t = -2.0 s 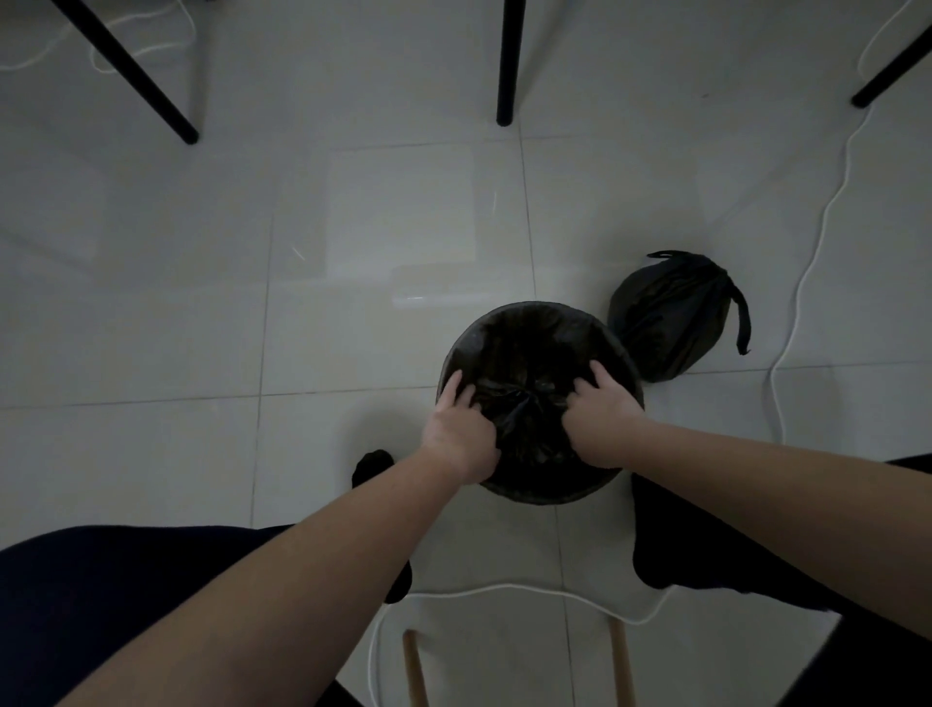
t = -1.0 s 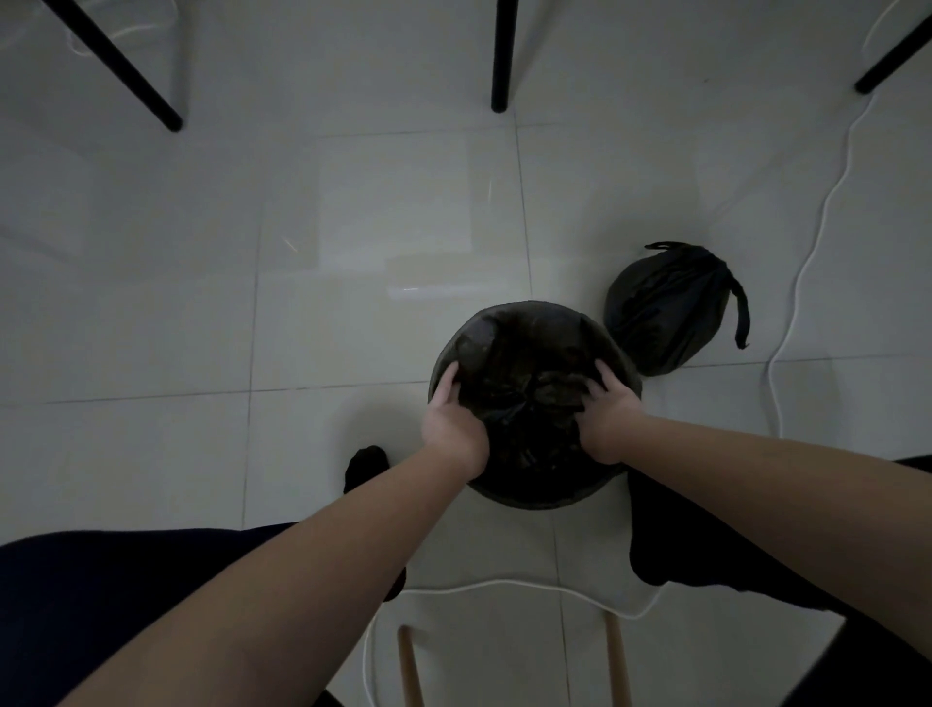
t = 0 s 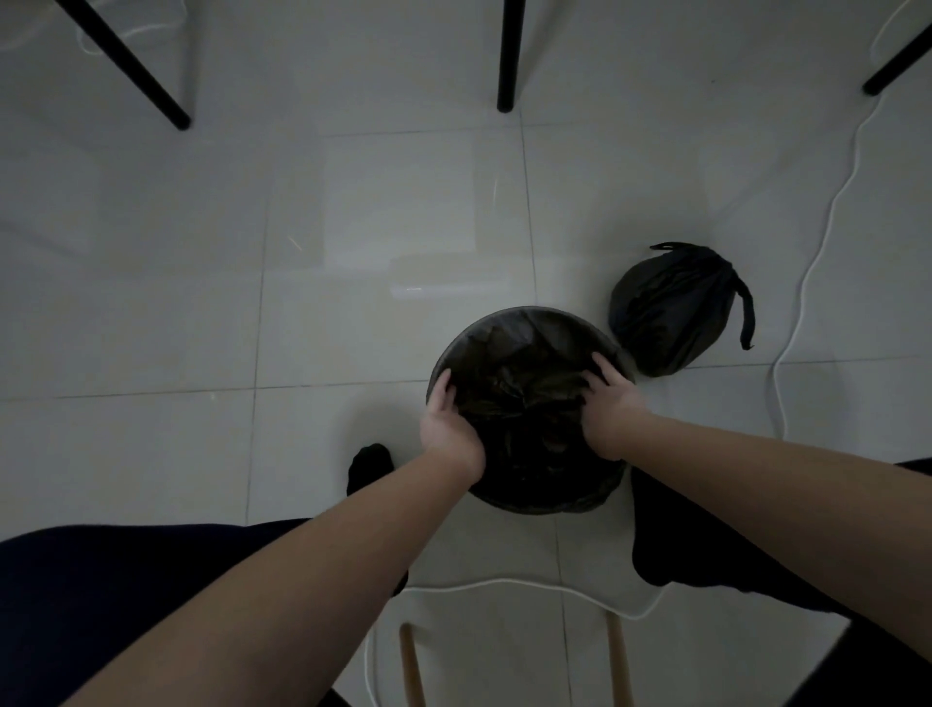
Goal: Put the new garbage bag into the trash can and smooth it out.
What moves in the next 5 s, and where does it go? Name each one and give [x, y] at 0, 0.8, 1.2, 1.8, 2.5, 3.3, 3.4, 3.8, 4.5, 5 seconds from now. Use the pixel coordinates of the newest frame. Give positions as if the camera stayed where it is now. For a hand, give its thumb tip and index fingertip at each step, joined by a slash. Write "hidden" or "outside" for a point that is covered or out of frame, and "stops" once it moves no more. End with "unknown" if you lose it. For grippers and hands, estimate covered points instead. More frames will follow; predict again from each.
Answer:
round trash can: [533, 410] [533, 410] [533, 410] [533, 410] [533, 410] [511, 400] [512, 396] [508, 351] [510, 324] [498, 304]
new black garbage bag: [530, 407] [526, 406] [517, 400] [509, 400] [512, 393] [506, 391] [505, 389] [502, 353] [503, 327] [493, 310]
left hand: [481, 449]/[479, 405] [490, 447]/[483, 406] [468, 427]/[471, 381] [455, 433]/[450, 391] [461, 399]/[481, 359] [425, 346]/[444, 367] [418, 331]/[442, 350] [418, 370]/[423, 363] [406, 305]/[396, 297] [412, 325]/[417, 314]
right hand: [578, 423]/[569, 397] [554, 439]/[553, 432] [562, 421]/[554, 393] [529, 436]/[519, 401] [553, 401]/[558, 400] [591, 317]/[570, 341] [588, 318]/[564, 344] [607, 282]/[592, 284] [590, 340]/[594, 375] [589, 299]/[582, 300]

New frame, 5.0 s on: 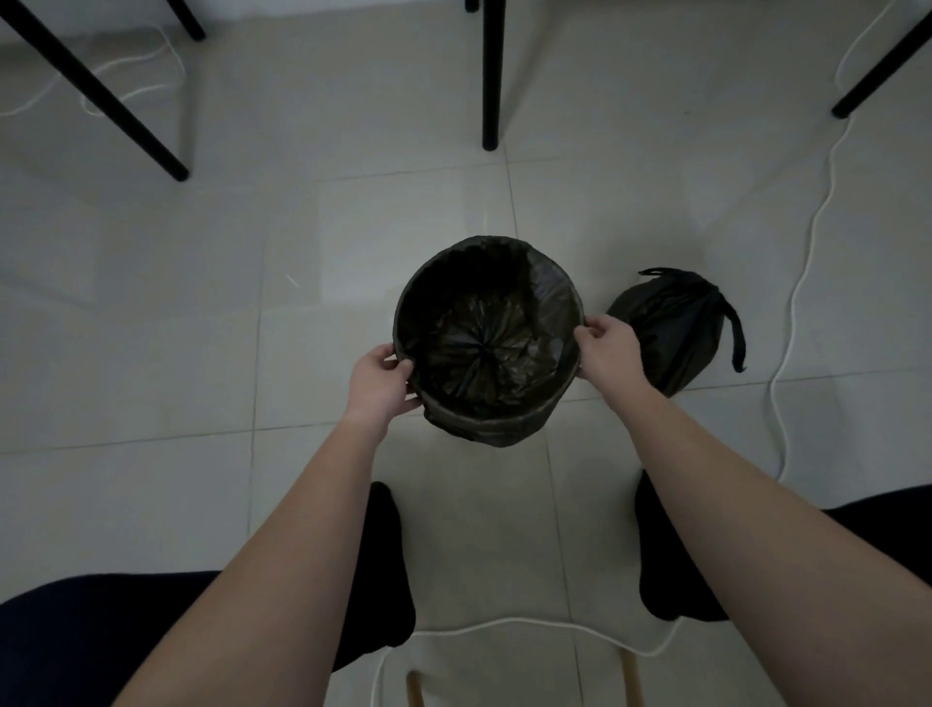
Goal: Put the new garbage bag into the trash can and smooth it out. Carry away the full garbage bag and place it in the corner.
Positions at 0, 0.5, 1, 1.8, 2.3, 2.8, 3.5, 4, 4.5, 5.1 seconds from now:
round trash can: [489, 341] [491, 361] stops
full tied black garbage bag: [670, 328] [670, 328] [670, 328] [671, 328] [661, 338] [659, 339] [776, 278] [760, 266] [593, 194] outside
left hand: [406, 366]/[411, 353] [406, 351]/[396, 340] [405, 378]/[406, 341] [622, 264]/[636, 244] [663, 279]/[678, 260] [672, 292]/[677, 287] [812, 177]/[817, 173] [822, 84]/[833, 71] outside outside
right hand: [579, 331]/[573, 331] [580, 381]/[591, 395] [584, 343]/[574, 340] [720, 291]/[734, 278] [704, 299]/[705, 288] [703, 305]/[697, 290] [887, 203]/[862, 177] outside/[929, 14] outside outside

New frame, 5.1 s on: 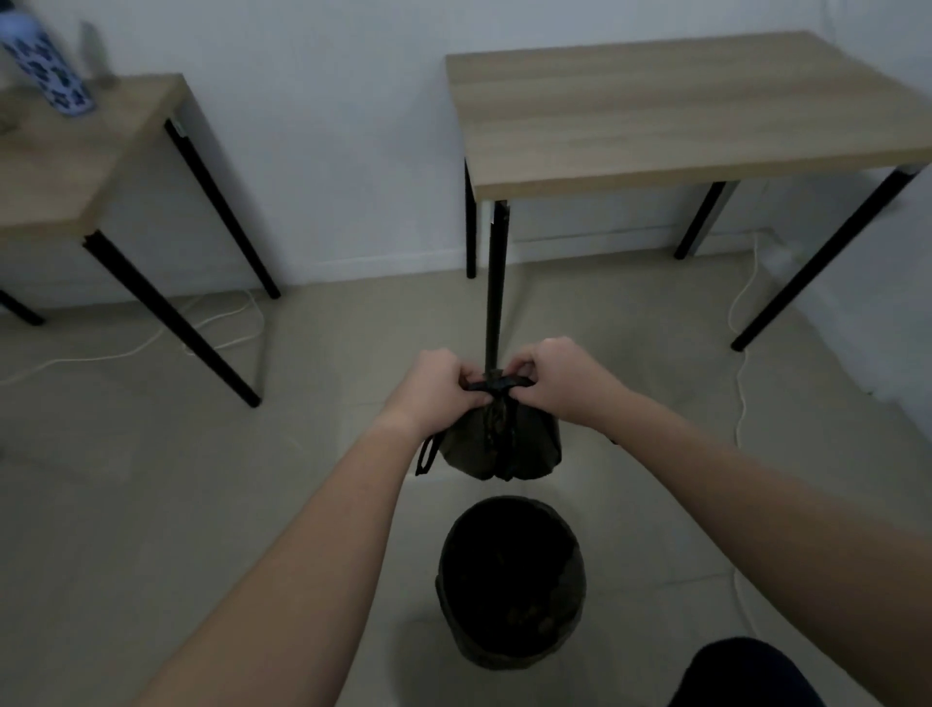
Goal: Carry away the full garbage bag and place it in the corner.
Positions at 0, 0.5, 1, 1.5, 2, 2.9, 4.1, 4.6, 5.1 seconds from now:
full tied black garbage bag: [499, 431] [239, 208] hidden hidden hidden hidden hidden hidden hidden
left hand: [484, 400]/[473, 404] [202, 108]/[177, 74] unknown
right hand: [516, 389]/[509, 378] [270, 54]/[249, 49] unknown

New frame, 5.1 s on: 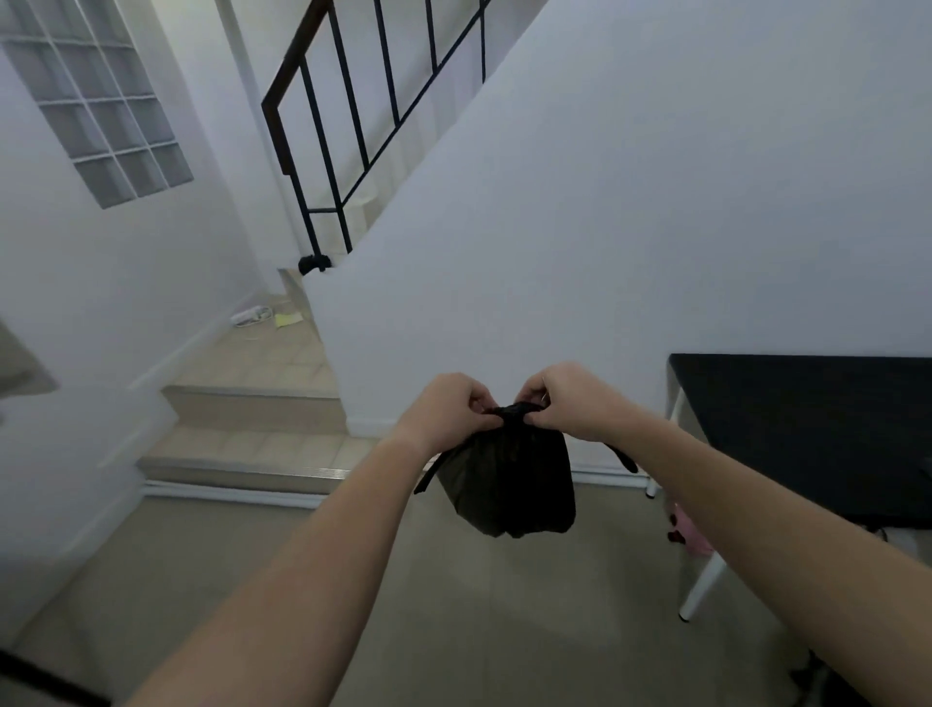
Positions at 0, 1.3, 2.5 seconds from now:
full tied black garbage bag: [508, 474] [486, 331] [490, 428]
left hand: [496, 423]/[492, 421] [483, 309]/[482, 309] [484, 420]/[484, 420]
right hand: [532, 417]/[521, 411] [500, 307]/[495, 305] [499, 421]/[494, 422]

